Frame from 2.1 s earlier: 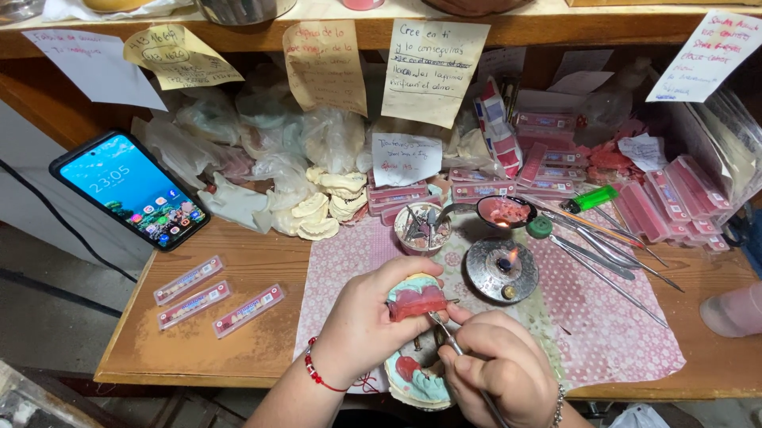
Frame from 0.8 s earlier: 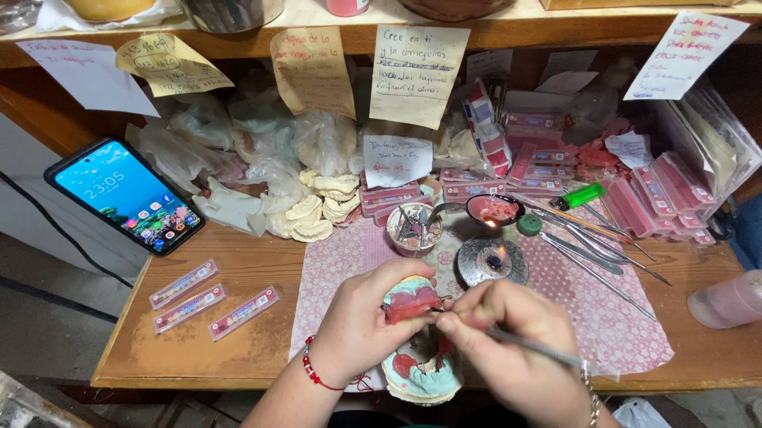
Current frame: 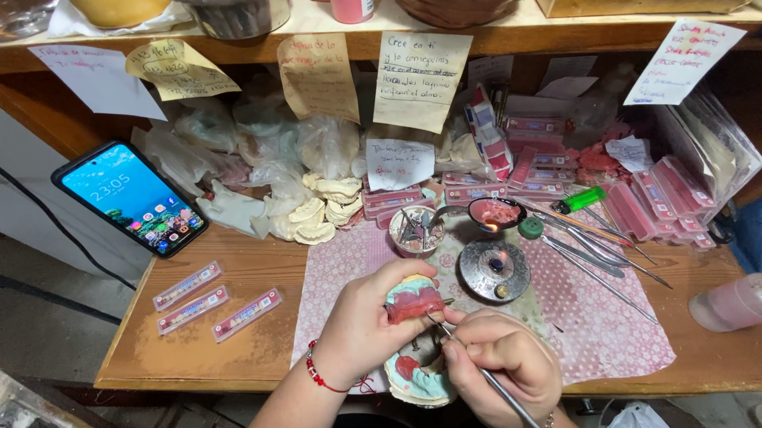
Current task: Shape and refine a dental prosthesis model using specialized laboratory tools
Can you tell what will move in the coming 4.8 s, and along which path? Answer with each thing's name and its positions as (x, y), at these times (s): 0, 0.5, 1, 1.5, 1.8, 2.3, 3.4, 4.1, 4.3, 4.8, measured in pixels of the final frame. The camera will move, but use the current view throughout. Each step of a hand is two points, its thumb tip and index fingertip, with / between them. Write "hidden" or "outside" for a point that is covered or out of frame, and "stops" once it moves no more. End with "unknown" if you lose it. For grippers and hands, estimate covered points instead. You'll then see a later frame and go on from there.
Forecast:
dental casts with red wax on a hinged articulator: (417, 336) (416, 338) (416, 339) (414, 338) (415, 338) (421, 340) (423, 335) (409, 314) (413, 319) (423, 339)
metal wax carver: (486, 376) (471, 374) (471, 377) (470, 376) (470, 374) (547, 355) (731, 404) outside outside outside
left hand: (437, 318)/(433, 274) (435, 320)/(433, 276) (443, 320)/(434, 278) (440, 317)/(434, 277) (439, 316)/(435, 275) (441, 322)/(435, 280) (444, 318)/(436, 272) (407, 309)/(404, 264) (418, 312)/(413, 266) (444, 327)/(429, 260)
right hand: (450, 353)/(477, 361) (441, 346)/(475, 369) (441, 345)/(465, 367) (436, 345)/(459, 365) (436, 345)/(460, 364) (501, 324)/(527, 337) (651, 355)/(714, 364) outside outside (685, 412)/(689, 404)

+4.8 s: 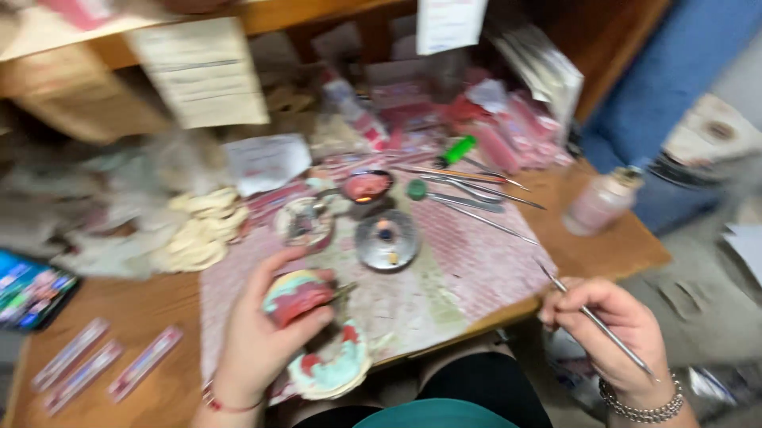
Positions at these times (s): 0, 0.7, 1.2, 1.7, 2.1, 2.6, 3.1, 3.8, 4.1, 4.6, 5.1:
dental casts with red wax on a hinged articulator: (316, 333) (311, 336) (310, 340) (316, 354) (316, 354) (314, 355) (313, 353) (314, 342) (313, 338) (321, 325) (308, 349)
metal wax carver: (598, 323) (461, 243) (466, 237) stops
plastic squeeze-bottle alcohol torch: (601, 202) (601, 202) (601, 202) (601, 202) (601, 202) (601, 202) (601, 202) (601, 202) (601, 202) (609, 198) (527, 256)
left hand: (334, 314)/(308, 253) (331, 342)/(303, 262) (273, 321)/(310, 275) (282, 347)/(323, 304) (280, 349)/(322, 305) (280, 349)/(321, 307) (280, 347)/(321, 306) (284, 330)/(322, 290) (276, 299)/(308, 270) (320, 304)/(299, 270) (329, 312)/(328, 277)
right hand: (561, 319)/(562, 311) (456, 248)/(447, 244) (361, 389)/(359, 287) (363, 387)/(357, 314) (361, 392)/(358, 316) (360, 390)/(364, 348) (358, 388)/(359, 348) (362, 380)/(363, 342) (355, 391)/(356, 353) (592, 210)/(659, 176) (506, 287)/(546, 230)

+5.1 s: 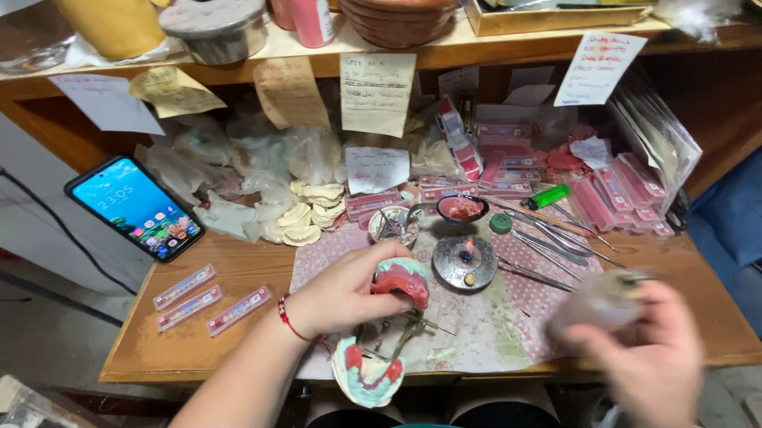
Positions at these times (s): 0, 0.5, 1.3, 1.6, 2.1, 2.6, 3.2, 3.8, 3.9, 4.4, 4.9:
dental casts with red wax on a hinged articulator: (383, 331) (385, 324) (387, 324) (386, 325) (392, 318) (391, 315) (388, 316) (380, 317) (379, 319) stops
plastic squeeze-bottle alcohol torch: (598, 311) (473, 328) (478, 321) (482, 320) (726, 293) (710, 284) stops
flat metal scalpel: (554, 248) (554, 248) (554, 248) (554, 248) (554, 248) (554, 248) (522, 268) (477, 294) (465, 289) (436, 280) (434, 283)
left hand: (408, 304)/(412, 275) (409, 302)/(423, 268) (416, 305)/(423, 270) (415, 303)/(424, 271) (409, 298)/(422, 264) (417, 297)/(426, 275) stops
right hand: (572, 334)/(626, 289) (452, 357)/(476, 291) (448, 343)/(481, 290) (456, 343)/(492, 289) (699, 298)/(750, 283) (562, 248)/(549, 240) (556, 258)/(559, 248) (496, 299)/(472, 296) (472, 298)/(471, 299) (422, 308)/(469, 279) (424, 310)/(469, 280)

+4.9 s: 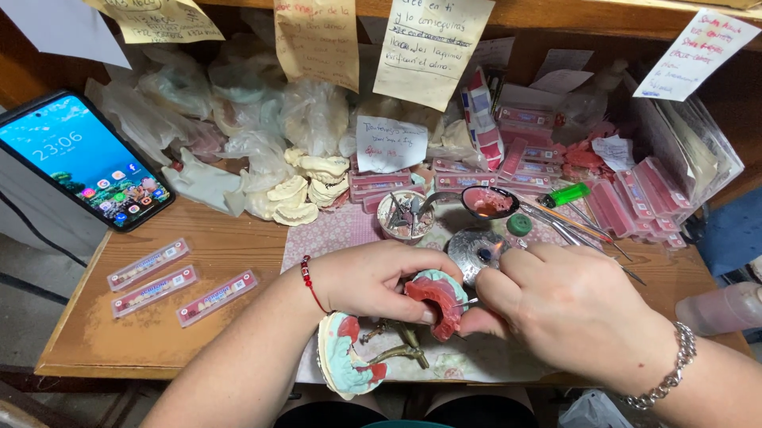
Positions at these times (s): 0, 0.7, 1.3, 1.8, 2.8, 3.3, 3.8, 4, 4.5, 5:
dental casts with red wax on a hinged articulator: (392, 333) (388, 334) (387, 332) (388, 332) (390, 320) (370, 263) (366, 279) (373, 284) (391, 289) (387, 287)
flat metal scalpel: (474, 301) (468, 305) (464, 306) (462, 308) (697, 397) (716, 410) (730, 420) (619, 296) stops
left hand: (430, 320)/(462, 286) (428, 322)/(459, 289) (427, 319)/(458, 289) (426, 320)/(456, 292) (430, 301)/(449, 265) (412, 269)/(410, 232) (385, 259)/(367, 219) (388, 272)/(367, 227) (388, 274)/(388, 218) (379, 275)/(382, 220)
right hand: (455, 328)/(510, 298) (455, 327)/(506, 302) (455, 326)/(497, 300) (454, 327)/(496, 308) (715, 410)/(671, 389) outside outside/(728, 414) (636, 313)/(627, 300) (491, 299)/(490, 289) (408, 257)/(412, 251)

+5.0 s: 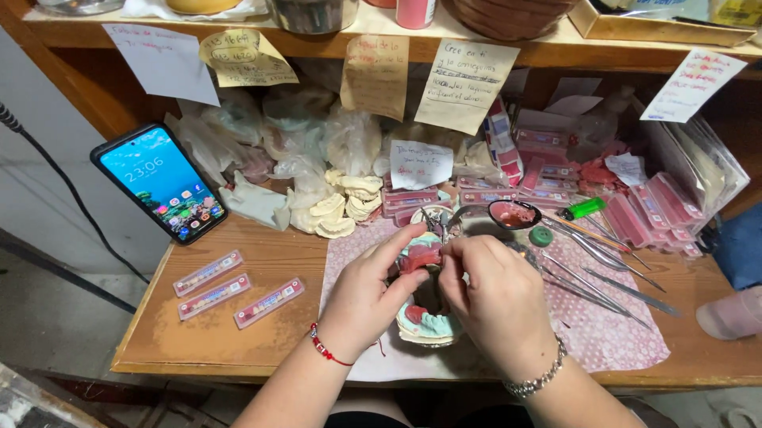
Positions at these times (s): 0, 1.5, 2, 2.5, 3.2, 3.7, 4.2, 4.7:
pink plastic case of denture teeth: (269, 302) (269, 302) (269, 302) (266, 299) (257, 319) (262, 320) (276, 293) (301, 280)
left hand: (420, 276)/(422, 228) (420, 276)/(421, 227) (425, 278)/(419, 225) (261, 322)/(244, 291) (254, 344)/(244, 307) (262, 341)/(248, 311) (262, 317)/(262, 321) (284, 302)/(291, 305)
right hand: (447, 260)/(451, 253) (532, 200)/(524, 204) (553, 189)/(559, 179) (366, 409)/(351, 381) (271, 306)/(271, 301) (291, 340)/(270, 314) (300, 337)/(274, 309) (313, 345)/(286, 303)

